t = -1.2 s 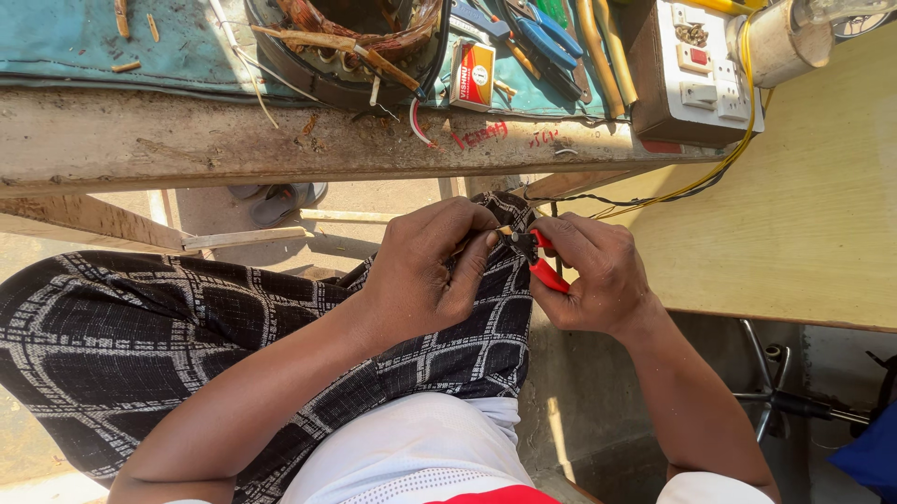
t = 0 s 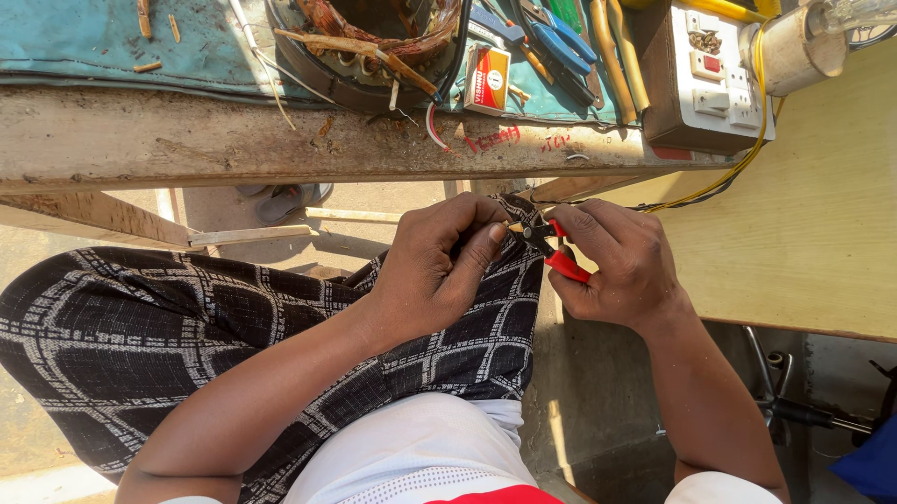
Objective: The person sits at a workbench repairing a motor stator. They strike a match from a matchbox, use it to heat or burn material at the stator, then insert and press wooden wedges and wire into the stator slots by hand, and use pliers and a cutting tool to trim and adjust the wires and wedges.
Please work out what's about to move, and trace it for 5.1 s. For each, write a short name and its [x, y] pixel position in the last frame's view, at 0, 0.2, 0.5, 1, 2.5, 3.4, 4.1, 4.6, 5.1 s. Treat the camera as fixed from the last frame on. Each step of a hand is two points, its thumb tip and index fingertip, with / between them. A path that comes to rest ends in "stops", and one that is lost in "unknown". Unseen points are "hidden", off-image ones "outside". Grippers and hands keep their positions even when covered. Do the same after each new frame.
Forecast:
red-handled cutting pliers: [556, 249] [559, 244] [640, 115] [533, 317] [527, 306] [521, 295] [521, 286] [521, 281] [545, 277]
small wooden wedge stick: [510, 227] [504, 221] [491, 199] [490, 220] [491, 271] [501, 248] [495, 244] [492, 247] hidden
left hand: [497, 229]/[503, 227] [494, 223]/[499, 224] [483, 209]/[498, 193] [485, 232]/[471, 205] [484, 292]/[512, 273] [490, 258]/[517, 237] [485, 256]/[518, 239] [481, 257]/[519, 233] [522, 202]/[553, 171]
right hand: [558, 264]/[552, 210] [564, 259]/[554, 215] [621, 161]/[622, 114] [508, 326]/[531, 253] [510, 328]/[502, 274] [503, 324]/[491, 263] [501, 312]/[497, 258] [508, 317]/[495, 277] [541, 324]/[514, 268]

